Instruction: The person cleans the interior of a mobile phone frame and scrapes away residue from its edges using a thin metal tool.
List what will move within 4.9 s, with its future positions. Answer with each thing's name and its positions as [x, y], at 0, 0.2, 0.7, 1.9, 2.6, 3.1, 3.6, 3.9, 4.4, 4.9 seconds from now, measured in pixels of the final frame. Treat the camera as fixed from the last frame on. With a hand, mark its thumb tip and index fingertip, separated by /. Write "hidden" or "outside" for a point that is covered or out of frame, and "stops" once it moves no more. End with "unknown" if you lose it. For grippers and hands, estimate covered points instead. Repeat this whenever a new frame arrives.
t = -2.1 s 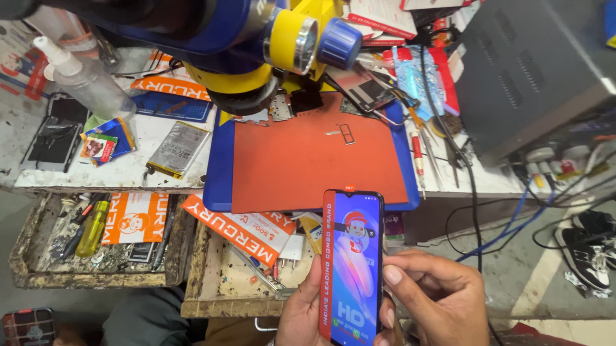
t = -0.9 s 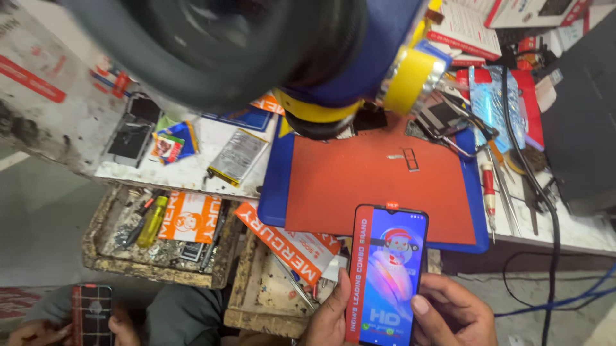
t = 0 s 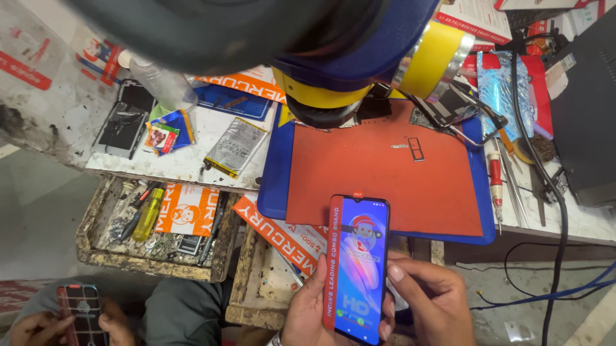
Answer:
mobile phone frame: [355, 269] [354, 271] [370, 288] [344, 319] [344, 316] [343, 301] [359, 302] [366, 291] [349, 296] [333, 308]
phone display panel with orange flex cable: [355, 268] [354, 270] [368, 286] [342, 318] [342, 315] [342, 300] [357, 302] hidden hidden hidden
phone battery with green pull tab: hidden hidden hidden hidden hidden hidden hidden hidden [351, 316] [331, 327]
left hand: [317, 255]/[380, 262] [315, 262]/[383, 266] [330, 282]/[350, 245] [344, 300]/[331, 237] [343, 291]/[332, 240] [347, 275]/[322, 232] [91, 340]/[95, 306] outside/[47, 335] outside/[40, 338] outside/[44, 339]
right hand: [395, 274]/[383, 264] [390, 285]/[384, 271] [407, 302]/[411, 288] [380, 327]/[373, 324] [382, 325]/[377, 319] [384, 324]/[377, 297] [384, 318]/[387, 294] [371, 322]/[371, 294] [354, 316]/[353, 300] [341, 289]/[335, 272]

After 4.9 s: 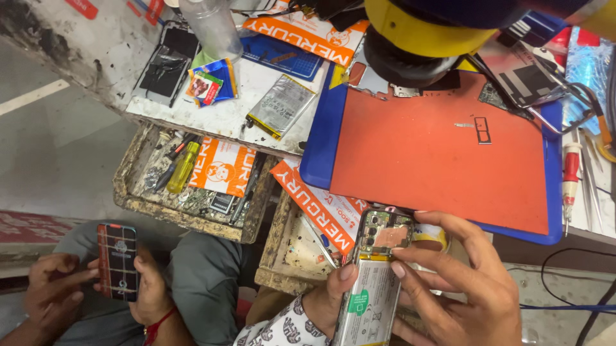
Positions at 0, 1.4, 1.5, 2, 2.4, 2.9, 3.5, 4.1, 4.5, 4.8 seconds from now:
mobile phone frame: [373, 284] [382, 285] [385, 284] [385, 280] [390, 282] [375, 280] [371, 277] [371, 269] [378, 279] [379, 280]
phone battery with green pull tab: [370, 303] [387, 295] [389, 292] [393, 281] [396, 299] [423, 290] [570, 215] [536, 173] [531, 180] [531, 180]
left hand: [87, 291]/[88, 270] [361, 289]/[413, 238] [379, 286]/[423, 232] [396, 298]/[420, 230] [400, 305]/[423, 232] [370, 281]/[405, 229] [355, 272]/[404, 226] [104, 295]/[111, 257] [144, 278]/[160, 234] [356, 290]/[398, 236]
right hand: [398, 267]/[396, 248] [379, 324]/[393, 298] [377, 324]/[392, 299] [388, 315]/[398, 294] [396, 299]/[404, 296] [459, 293]/[465, 289] [565, 262]/[575, 254] [501, 211]/[508, 198] [381, 264]/[381, 252] [382, 264]/[382, 249]

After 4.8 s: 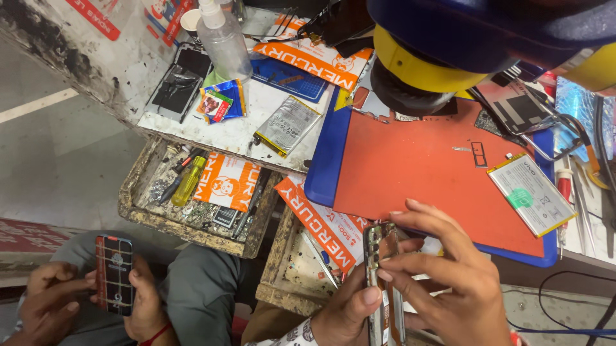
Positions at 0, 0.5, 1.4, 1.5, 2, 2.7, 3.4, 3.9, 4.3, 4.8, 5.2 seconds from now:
mobile phone frame: [384, 290] [389, 287] [379, 314] [382, 322] [373, 340] [369, 329] [364, 306] [382, 301] [411, 282] [534, 251] [455, 223]
phone display panel with orange flex cable: hidden hidden hidden hidden hidden hidden hidden hidden [384, 300] [418, 311] [404, 316]
left hand: [364, 299]/[401, 249] [376, 287]/[426, 252] [368, 312]/[394, 218] [373, 322]/[392, 215] [355, 337]/[389, 215] [361, 325]/[387, 241] [360, 312]/[383, 227] [366, 316]/[388, 227] [392, 327]/[401, 248] [401, 335]/[443, 297] outside/[433, 321]
right hand: [387, 275]/[387, 260] [407, 283]/[414, 276] outside/[402, 325] outside/[401, 324] [397, 344]/[423, 309] outside/[460, 305] outside/[407, 326] [423, 337]/[448, 310] [461, 321]/[470, 292] [571, 273]/[526, 246] [535, 246]/[478, 212]

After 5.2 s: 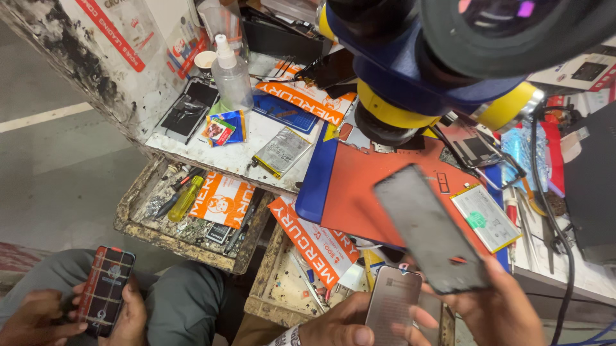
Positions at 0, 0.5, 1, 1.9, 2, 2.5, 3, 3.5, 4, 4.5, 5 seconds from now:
mobile phone frame: [430, 229] [412, 212] [446, 210] [443, 208] [443, 208] [443, 208] [443, 208] [445, 210] [408, 281] [406, 309] [367, 313]
phone display panel with orange flex cable: [392, 309] [394, 303] [385, 292] [458, 259] [483, 227] [465, 181] stops
thin metal tweezers: [528, 240] [528, 240] [528, 240] [528, 240] [528, 240] [528, 240] [528, 240] [528, 240] [528, 240] [528, 232] [542, 225]
left hand: [363, 336]/[415, 323] [365, 327]/[424, 318] [377, 275]/[428, 290] [444, 303]/[432, 234] [417, 263]/[412, 229] [397, 234]/[388, 189] [394, 233]/[380, 186] [390, 236]/[377, 190] [327, 276]/[345, 229] [341, 260]/[396, 242] [77, 301]/[95, 270]
right hand: [494, 257]/[450, 231] [477, 212]/[437, 220] [446, 257]/[469, 215] [484, 317]/[494, 261] [495, 275]/[511, 221] [473, 212]/[491, 173] [475, 210]/[485, 173] [424, 248]/[445, 205] [398, 333]/[425, 295] [541, 255]/[559, 247] [547, 267]/[555, 264]

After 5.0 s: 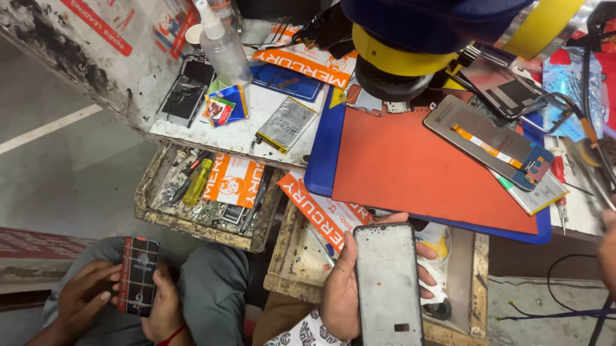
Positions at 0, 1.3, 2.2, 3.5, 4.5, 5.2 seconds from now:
mobile phone frame: [388, 286] [415, 284] [415, 285] [410, 283] [412, 284] [422, 290]
thin metal tweezers: [589, 178] [482, 300] [483, 295] [479, 296] [490, 293] [504, 283]
left hand: [108, 291]/[121, 261] [402, 235]/[448, 246] [401, 242]/[448, 271] [404, 242]/[443, 288] [401, 242]/[441, 290] [410, 245]/[450, 302]
right hand: [594, 225]/[605, 221] [450, 280]/[449, 258] [454, 278]/[454, 263] [440, 276]/[448, 264] [450, 277]/[456, 267] [453, 265]/[457, 252]

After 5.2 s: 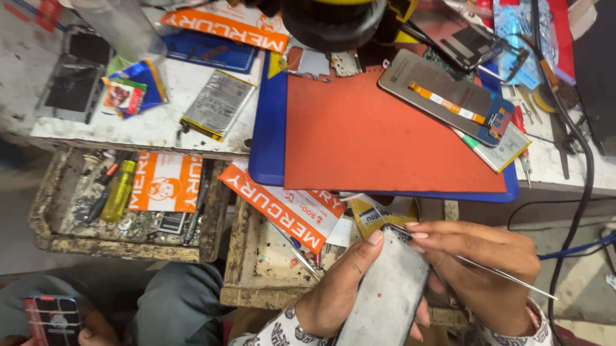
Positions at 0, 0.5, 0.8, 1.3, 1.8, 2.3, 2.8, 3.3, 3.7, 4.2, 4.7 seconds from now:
mobile phone frame: [385, 291] [381, 294] [382, 291] [382, 291] [379, 285] [378, 283] [378, 282] [381, 285] [380, 286] [365, 289] [363, 291]
thin metal tweezers: [474, 263] [472, 256] [479, 246] [483, 256] [463, 284] [415, 283] [424, 277] [430, 280] [433, 280] [415, 309] [411, 313]
left hand: [370, 231]/[419, 286] [369, 231]/[421, 265] [366, 227]/[419, 264] [366, 230]/[419, 279] [356, 226]/[410, 216] [354, 226]/[407, 215] [356, 225]/[408, 213] [362, 228]/[414, 219] [364, 227]/[412, 219] [348, 226]/[398, 219] [347, 221]/[400, 217]
right hand: [418, 246]/[420, 232] [415, 241]/[421, 227] [422, 238]/[423, 231] [411, 241]/[415, 229] [422, 263]/[426, 245] [391, 261]/[401, 248] [399, 250]/[414, 241] [393, 246]/[406, 234] [397, 247]/[419, 239] [371, 279]/[402, 282] [368, 289]/[390, 292]

